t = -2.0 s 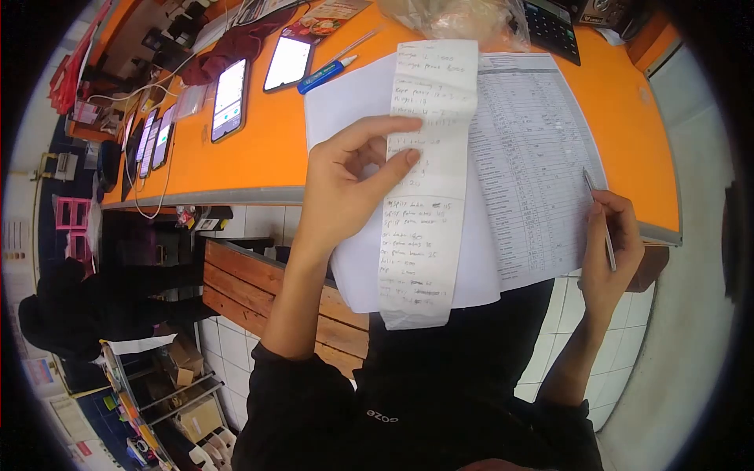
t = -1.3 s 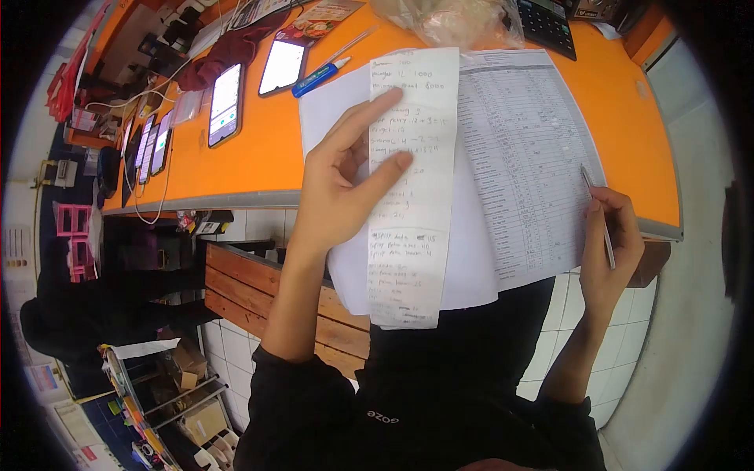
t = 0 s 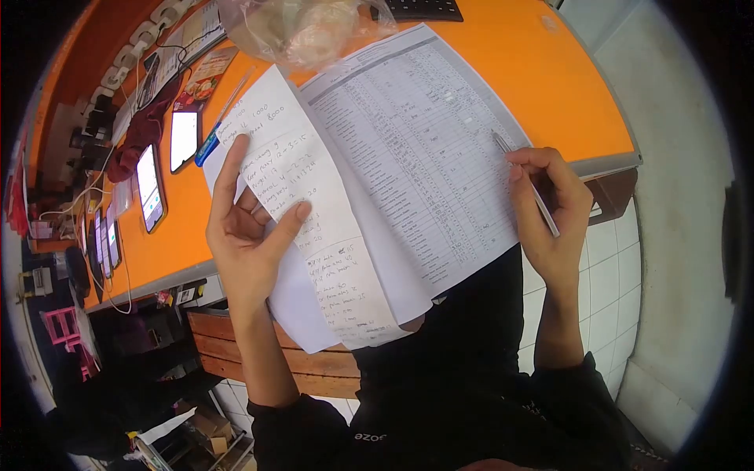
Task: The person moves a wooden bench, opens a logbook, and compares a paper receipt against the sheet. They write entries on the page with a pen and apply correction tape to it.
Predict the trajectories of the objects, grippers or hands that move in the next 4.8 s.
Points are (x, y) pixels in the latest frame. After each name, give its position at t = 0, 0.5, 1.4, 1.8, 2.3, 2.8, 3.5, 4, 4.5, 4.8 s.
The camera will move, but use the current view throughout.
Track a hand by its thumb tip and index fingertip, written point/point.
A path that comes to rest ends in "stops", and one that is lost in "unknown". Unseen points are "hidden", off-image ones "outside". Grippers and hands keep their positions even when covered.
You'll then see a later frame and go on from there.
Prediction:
long handwritten paper receipt: (318, 206) (315, 206) (310, 206) (303, 214) (307, 217) (305, 217) (310, 214) (310, 215) (323, 207) (320, 204)
silver pen: (527, 185) (489, 228) (462, 228) (462, 228) (467, 230) (465, 231) (466, 230) (466, 229) (582, 168) (570, 108)
right hand: (522, 171)/(514, 164) (481, 232)/(475, 212) (455, 230)/(445, 214) (456, 228)/(445, 211) (457, 228)/(447, 211) (457, 228)/(445, 211) (456, 228)/(447, 211) (460, 226)/(449, 212) (567, 143)/(565, 150) (519, 101)/(533, 112)

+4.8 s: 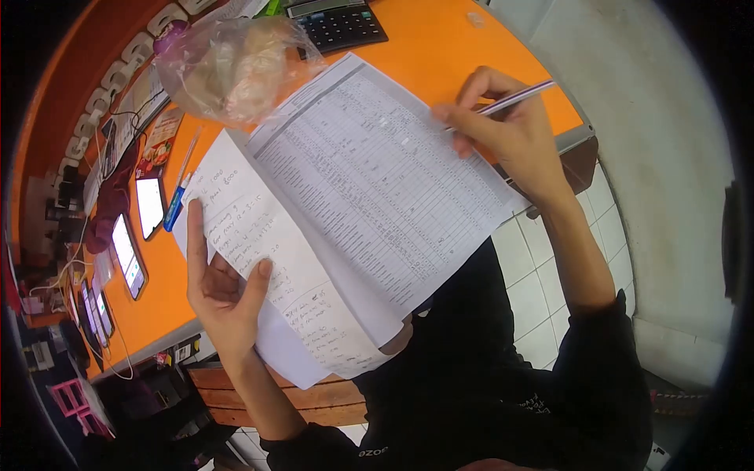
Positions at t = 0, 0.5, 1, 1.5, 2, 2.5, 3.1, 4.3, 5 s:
silver pen: (498, 106) (489, 117) stops
left hand: (267, 259)/(195, 203) (269, 259)/(199, 204) (270, 257)/(197, 202) (264, 256)/(193, 203) (264, 264)/(196, 204) (265, 263)/(199, 204) (249, 267)/(194, 203) (265, 260)/(197, 201) (268, 263)/(197, 201)
right hand: (445, 113)/(462, 120) (439, 124)/(466, 135) (442, 125)/(469, 134) stops

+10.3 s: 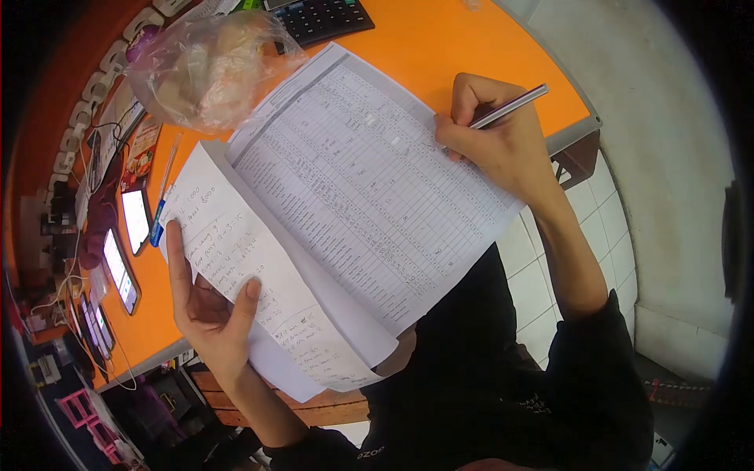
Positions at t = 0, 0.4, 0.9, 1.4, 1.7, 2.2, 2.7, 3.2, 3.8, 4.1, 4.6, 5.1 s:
long handwritten paper receipt: (263, 268) (262, 268) (262, 269) (259, 277) (261, 279) (262, 288) (266, 291) (264, 288) (266, 277) (265, 277) (258, 282) (268, 284)
left hand: (255, 278)/(173, 223) (256, 278)/(174, 224) (257, 277)/(174, 221) (252, 275)/(171, 222) (253, 283)/(178, 221) (256, 287)/(178, 222) (255, 282)/(172, 224) (255, 280)/(171, 224) (262, 282)/(180, 223) (263, 279)/(172, 220) (249, 275)/(202, 230) (258, 281)/(205, 229)
right hand: (442, 127)/(467, 136) (443, 124)/(471, 136) (444, 122)/(473, 133) (446, 123)/(475, 134) (448, 124)/(478, 133) (452, 123)/(483, 131) (449, 123)/(477, 132) (448, 121)/(478, 132) (448, 120)/(479, 130) (446, 118)/(480, 130) (443, 114)/(476, 128) (444, 111)/(478, 127)

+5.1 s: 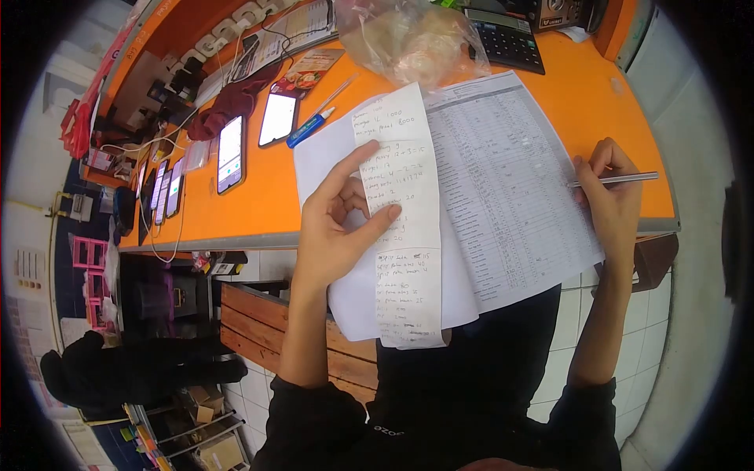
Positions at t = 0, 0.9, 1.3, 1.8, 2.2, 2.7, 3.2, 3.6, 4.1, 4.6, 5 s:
silver pen: (613, 180) (612, 180) (617, 175) (619, 183) (612, 183) (611, 182) (614, 183) (615, 182) (612, 183) (619, 183) (630, 183)
left hand: (395, 211)/(375, 148) (401, 215)/(376, 145) (402, 216)/(372, 142) (407, 215)/(371, 143) (408, 213)/(371, 139) (407, 212)/(372, 141) (405, 215)/(374, 140) (405, 215)/(373, 140) (405, 217)/(373, 140) (411, 223)/(372, 139) (408, 222)/(368, 137)
right hand: (579, 159)/(597, 180) (578, 156)/(594, 178) (570, 155)/(591, 173) (583, 171)/(599, 188) (576, 173)/(593, 191) (577, 174)/(594, 190) (577, 170)/(596, 187) (577, 169)/(596, 186) (577, 169)/(595, 185) (583, 163)/(601, 184) (588, 160)/(610, 184)

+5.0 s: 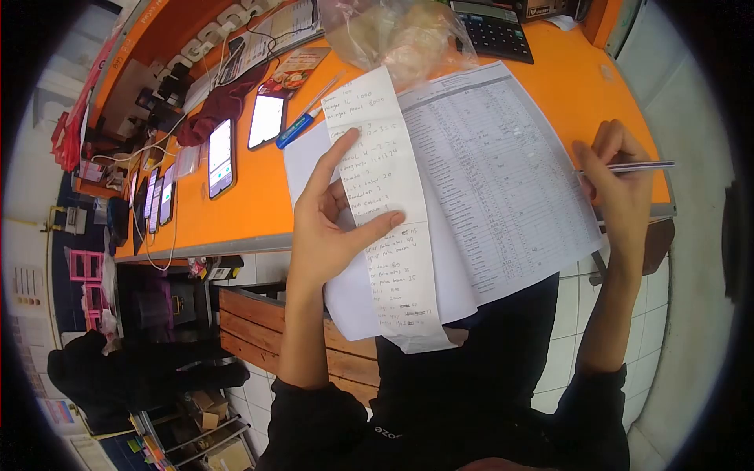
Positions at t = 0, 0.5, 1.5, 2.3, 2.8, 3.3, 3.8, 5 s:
silver pen: (624, 168) (608, 171) (608, 174) (608, 173) (605, 172) (606, 171) (612, 170) (612, 178)
right hand: (581, 147)/(604, 170) (565, 159)/(588, 177) (564, 159)/(586, 178) (570, 163)/(588, 181) (568, 166)/(587, 180) (569, 160)/(588, 175) (575, 158)/(596, 175) (572, 170)/(589, 186)

